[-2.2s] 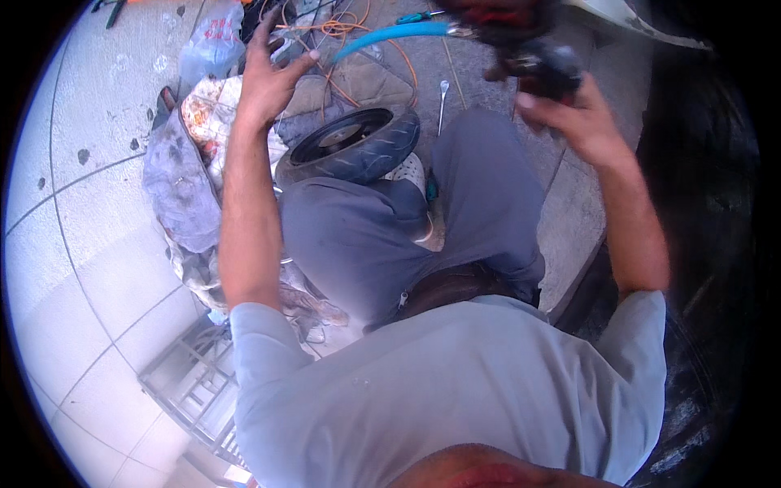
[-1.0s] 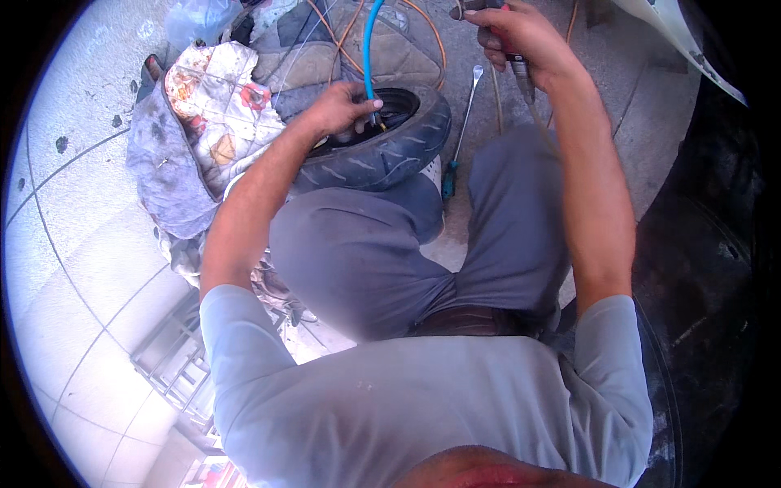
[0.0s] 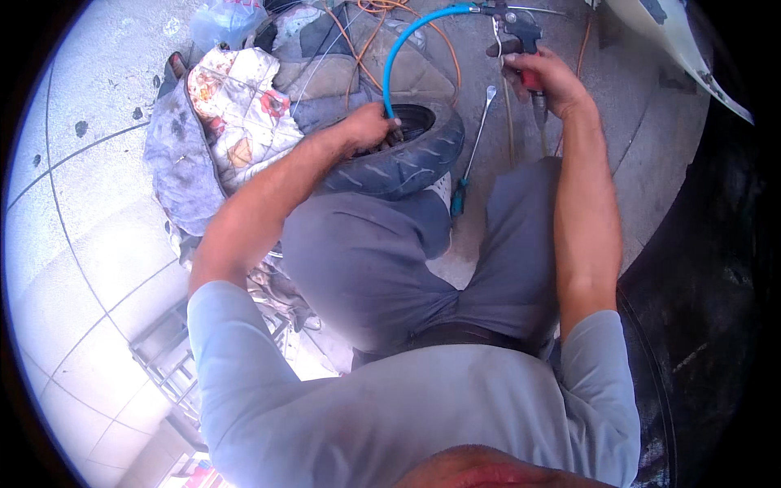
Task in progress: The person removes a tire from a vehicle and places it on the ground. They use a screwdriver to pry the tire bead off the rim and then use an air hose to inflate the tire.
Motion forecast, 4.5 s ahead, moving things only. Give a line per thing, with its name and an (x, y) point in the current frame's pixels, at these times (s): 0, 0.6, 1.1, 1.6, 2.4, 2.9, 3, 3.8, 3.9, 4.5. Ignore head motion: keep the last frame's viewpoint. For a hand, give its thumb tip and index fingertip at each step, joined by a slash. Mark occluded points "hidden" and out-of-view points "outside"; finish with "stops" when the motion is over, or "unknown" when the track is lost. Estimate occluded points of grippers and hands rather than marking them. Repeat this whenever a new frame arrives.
black scooter wheel with tire: (390, 146) (390, 146) (390, 146) (390, 146) (374, 158) (373, 158) (375, 156) (373, 150) (379, 152) (401, 121)
tire inflator gun with gauge and blue hose: (519, 27) (509, 30) (519, 31) (524, 71) (456, 64) (456, 64) (456, 64) (514, 50) (518, 44) (564, 49)
left hand: (401, 124)/(395, 129) (405, 133)/(408, 137) (402, 133)/(409, 128) (409, 142)/(417, 121) (403, 145)/(411, 143) (398, 145)/(408, 143) (404, 140)/(409, 142) (336, 162)/(332, 154) (349, 159)/(342, 151) (408, 98)/(381, 89)
right hand: (508, 56)/(510, 63) (510, 50)/(485, 57) (512, 50)/(494, 55) (520, 100)/(529, 102) (406, 126)/(406, 117) (390, 115)/(376, 87) (434, 61)/(439, 43) (511, 69)/(531, 60) (513, 63)/(533, 55) (543, 63)/(571, 61)

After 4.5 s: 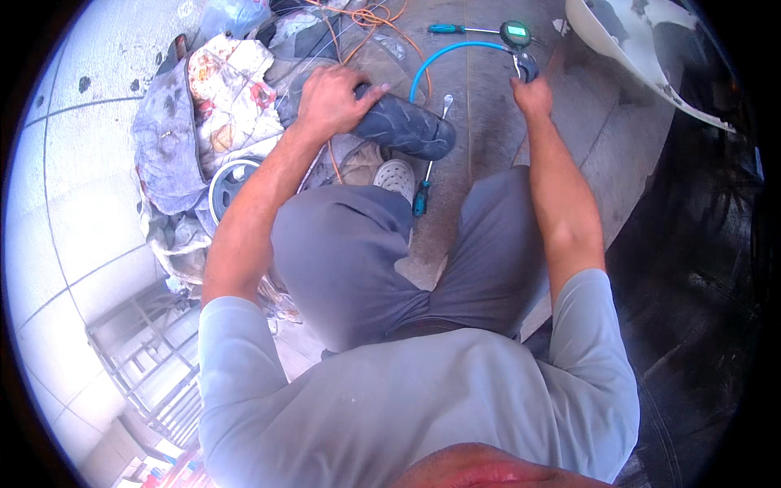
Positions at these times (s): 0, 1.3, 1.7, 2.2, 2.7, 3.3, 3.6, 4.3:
black scooter wheel with tire: (372, 112) (366, 149) (366, 149) (366, 149) (366, 149) (366, 149) (366, 149) (376, 142)
tire inflator gun with gauge and blue hose: (524, 62) (533, 59) (529, 54) (529, 55) (531, 50) (533, 42) (532, 40) (540, 48)
left hand: (381, 90)/(359, 83) (401, 138)/(404, 128) (392, 148)/(400, 138) (392, 148)/(398, 140) (393, 148)/(399, 138) (393, 148)/(400, 138) (395, 148)/(401, 138) (409, 125)/(404, 124)
right hand: (506, 79)/(533, 78) (520, 81)/(548, 72) (514, 75)/(544, 66) (520, 75)/(542, 65) (518, 75)/(542, 66) (512, 67)/(541, 57) (513, 67)/(540, 57) (520, 69)/(549, 56)

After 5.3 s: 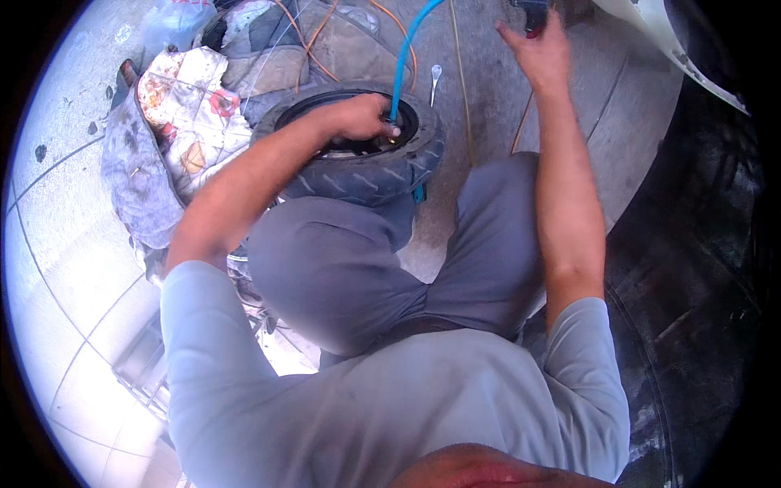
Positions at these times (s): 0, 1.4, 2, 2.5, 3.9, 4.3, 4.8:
tire inflator gun with gauge and blue hose: (531, 11) (504, 88) (504, 88) (504, 88) (541, 23) stops
left hand: (396, 130)/(388, 128) (381, 137)/(387, 135) stops
right hand: (496, 25)/(531, 8) (392, 107)/(397, 86) (383, 120)/(385, 109) (369, 114)/(374, 93) (522, 53)/(563, 23) (528, 55)/(565, 27) (531, 50)/(566, 22)

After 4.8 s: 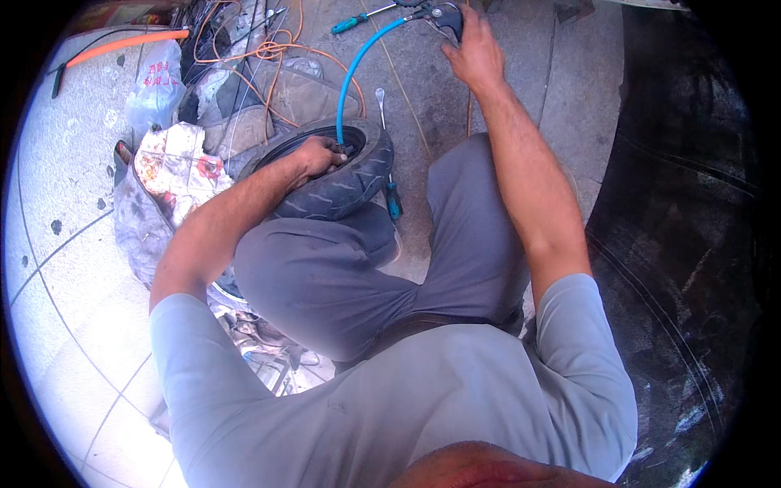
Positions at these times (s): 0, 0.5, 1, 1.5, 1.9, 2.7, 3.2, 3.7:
tire inflator gun with gauge and blue hose: (442, 17) (442, 19) (445, 19) (443, 20) (438, 17) (437, 11) (440, 13) (453, 34)
right hand: (449, 45)/(469, 6) (448, 46)/(469, 6) (445, 46)/(464, 9) (443, 45)/(462, 8) (443, 45)/(463, 6) (428, 48)/outside (430, 47)/outside (438, 53)/(463, 30)

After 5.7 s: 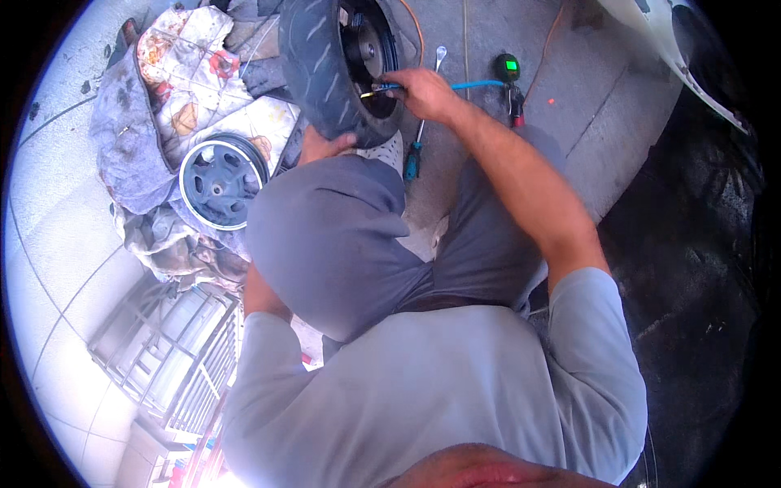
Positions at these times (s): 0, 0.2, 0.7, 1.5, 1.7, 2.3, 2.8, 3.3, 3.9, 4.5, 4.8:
black scooter wheel with tire: (342, 63) (333, 53) (335, 63) (335, 61) (335, 59) (336, 60) (330, 60) (331, 56) (331, 47) (324, 24) (331, 21)
tire inflator gun with gauge and blue hose: (514, 95) (514, 95) (514, 95) (514, 95) (514, 95) (514, 95) (514, 95) (514, 95) (494, 94) (553, 13) outside
left hand: (349, 128)/(326, 99) (309, 69)/(314, 61) (292, 54)/(311, 57) (289, 57)/(305, 60) (289, 56)/(307, 62) (280, 50)/(300, 55) (276, 54)/(304, 54) (274, 45)/(286, 52) (273, 24)/(265, 47) outside/(278, 18) outside/(278, 23)
right hand: (389, 93)/(382, 77) (389, 86)/(381, 70) (367, 86)/(355, 69) (342, 82)/(345, 68) (338, 82)/(346, 70) (417, 67)/(424, 56) (336, 71)/(347, 67) (416, 28)/(428, 22) (472, 104)/(495, 96) (546, 49)/(571, 31) (577, 52)/(584, 22)

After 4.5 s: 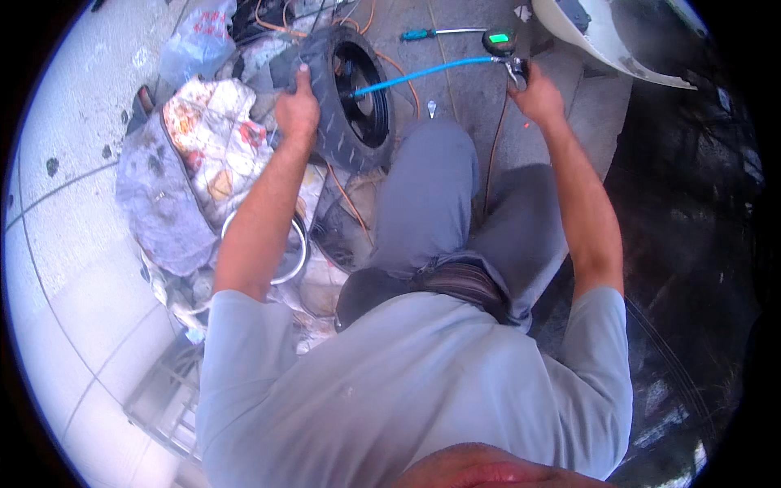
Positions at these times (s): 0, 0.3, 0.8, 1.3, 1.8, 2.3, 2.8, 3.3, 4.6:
black scooter wheel with tire: (342, 98) (346, 94) (354, 100) (405, 85) (424, 77) (410, 80) (382, 110) (380, 117) (381, 116)
tire inflator gun with gauge and blue hose: (515, 68) (524, 62) (528, 45) (601, 65) (606, 85) (593, 64) (491, 50) (439, 72) (442, 78)
left hand: (306, 68)/(299, 93) (310, 70)/(298, 98) (356, 121)/(309, 110) (397, 70)/(365, 58) (379, 18)/(388, 38) (349, 38)/(355, 54) (307, 111)/(327, 110) (356, 126)/(349, 111) (355, 122)/(352, 118)
right hand: (513, 88)/(528, 66) (536, 89)/(537, 62) (548, 68)/(540, 38) (610, 91)/(611, 68) (603, 113)/(612, 86) (588, 90)/(594, 54) (503, 81)/(492, 48) (457, 100)/(431, 66) (466, 99)/(452, 70)

